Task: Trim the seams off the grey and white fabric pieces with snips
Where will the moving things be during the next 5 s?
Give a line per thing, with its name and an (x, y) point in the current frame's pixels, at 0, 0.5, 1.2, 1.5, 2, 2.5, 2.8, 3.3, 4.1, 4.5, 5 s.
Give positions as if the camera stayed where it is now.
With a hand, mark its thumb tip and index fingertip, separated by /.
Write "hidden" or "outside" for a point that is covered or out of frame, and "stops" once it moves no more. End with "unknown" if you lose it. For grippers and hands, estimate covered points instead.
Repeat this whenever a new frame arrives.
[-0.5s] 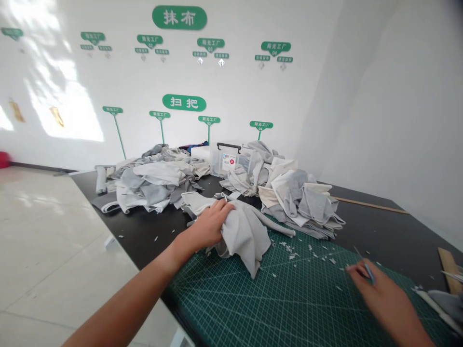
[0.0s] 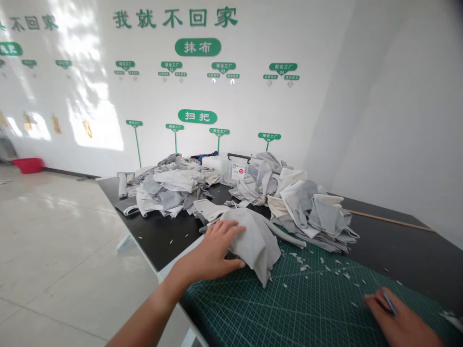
light grey fabric piece: (253, 243) (247, 221) outside (332, 304) (339, 310) (340, 317) (340, 328) (324, 311) (311, 307) stops
blue-handled snips: hidden hidden (363, 317) (387, 315) (417, 311) (409, 324) (391, 327) (389, 317) (362, 312) hidden hidden
left hand: (236, 251)/(245, 226) (241, 196)/(253, 185) (313, 279)/(318, 277) (293, 255)/(298, 249) (319, 276)/(324, 274) (351, 315)/(349, 305) (353, 313)/(348, 310) (342, 298)/(343, 299) (339, 292)/(335, 295) (340, 287)/(337, 289) (341, 290)/(340, 291)

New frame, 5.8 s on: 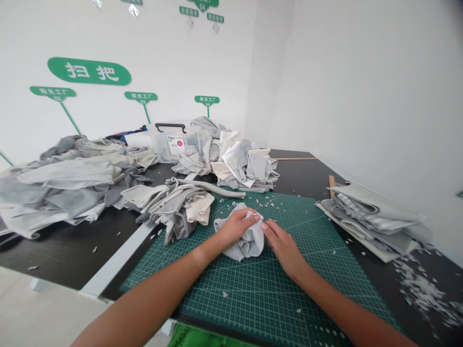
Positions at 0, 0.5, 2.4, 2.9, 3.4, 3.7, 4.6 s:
light grey fabric piece: (244, 238) (244, 239) (299, 225) (286, 254) (287, 252) (282, 249) (288, 248)
blue-handled snips: hidden hidden hidden hidden hidden (322, 210) (245, 215)
left hand: (260, 216)/(261, 221) (261, 219)/(263, 222) (204, 196)/(220, 192) (217, 222)/(225, 216) (229, 214)/(237, 206) (234, 209)/(235, 214) (235, 211)/(239, 209)

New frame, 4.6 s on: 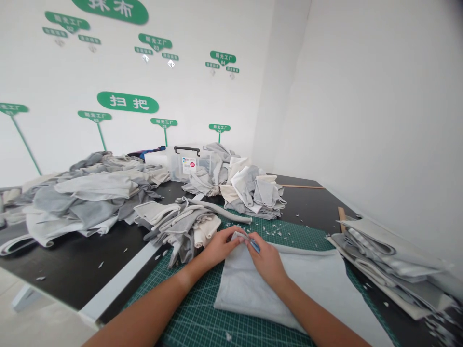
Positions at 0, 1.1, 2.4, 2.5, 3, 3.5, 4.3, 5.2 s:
left hand: (243, 238)/(247, 236) (242, 235)/(237, 244) (242, 235)/(243, 239) (241, 234)/(243, 237) (243, 235)/(242, 240) stops

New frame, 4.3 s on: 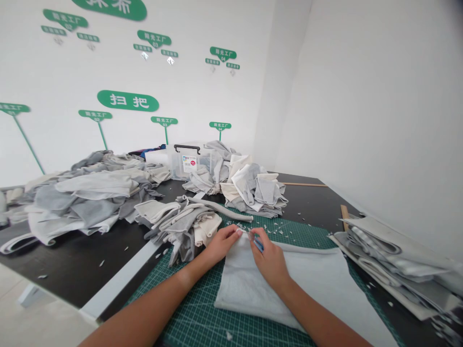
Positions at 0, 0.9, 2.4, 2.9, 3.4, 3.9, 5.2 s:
light grey fabric piece: (300, 284) (299, 283) (298, 283) (297, 284) (296, 283) (296, 283) (290, 236)
blue-handled snips: (257, 243) (256, 242) (251, 243) (252, 244) (252, 244) (254, 244) (392, 184)
left hand: (242, 231)/(242, 239) (244, 234)/(242, 239) (244, 238)/(245, 243) (245, 239)/(244, 246) (245, 239)/(243, 247) (245, 239)/(245, 247) (224, 206)/(227, 205)
right hand: (252, 240)/(251, 236) (250, 237)/(251, 237) (246, 241)/(247, 243) (246, 241)/(246, 243) (246, 241)/(245, 244) (247, 240)/(245, 243) (362, 184)/(382, 209)

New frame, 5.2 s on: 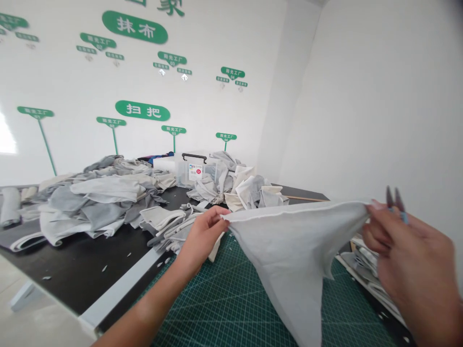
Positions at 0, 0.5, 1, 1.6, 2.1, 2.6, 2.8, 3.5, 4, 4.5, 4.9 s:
light grey fabric piece: (297, 253) (314, 276) (271, 303) (265, 318) (265, 318) (265, 318) (265, 321) (266, 328) (264, 320) (264, 326) (264, 328)
blue-handled snips: (396, 207) (342, 241) (314, 259) (267, 252) (265, 248) (265, 249) (265, 248) (266, 252) (265, 253) stops
left hand: (232, 218)/(235, 217) (243, 209)/(248, 216) (248, 237)/(246, 241) (254, 244)/(255, 247) (255, 245)/(257, 249) (255, 245)/(256, 249) (254, 245)/(256, 249) (255, 247)/(256, 251) stops

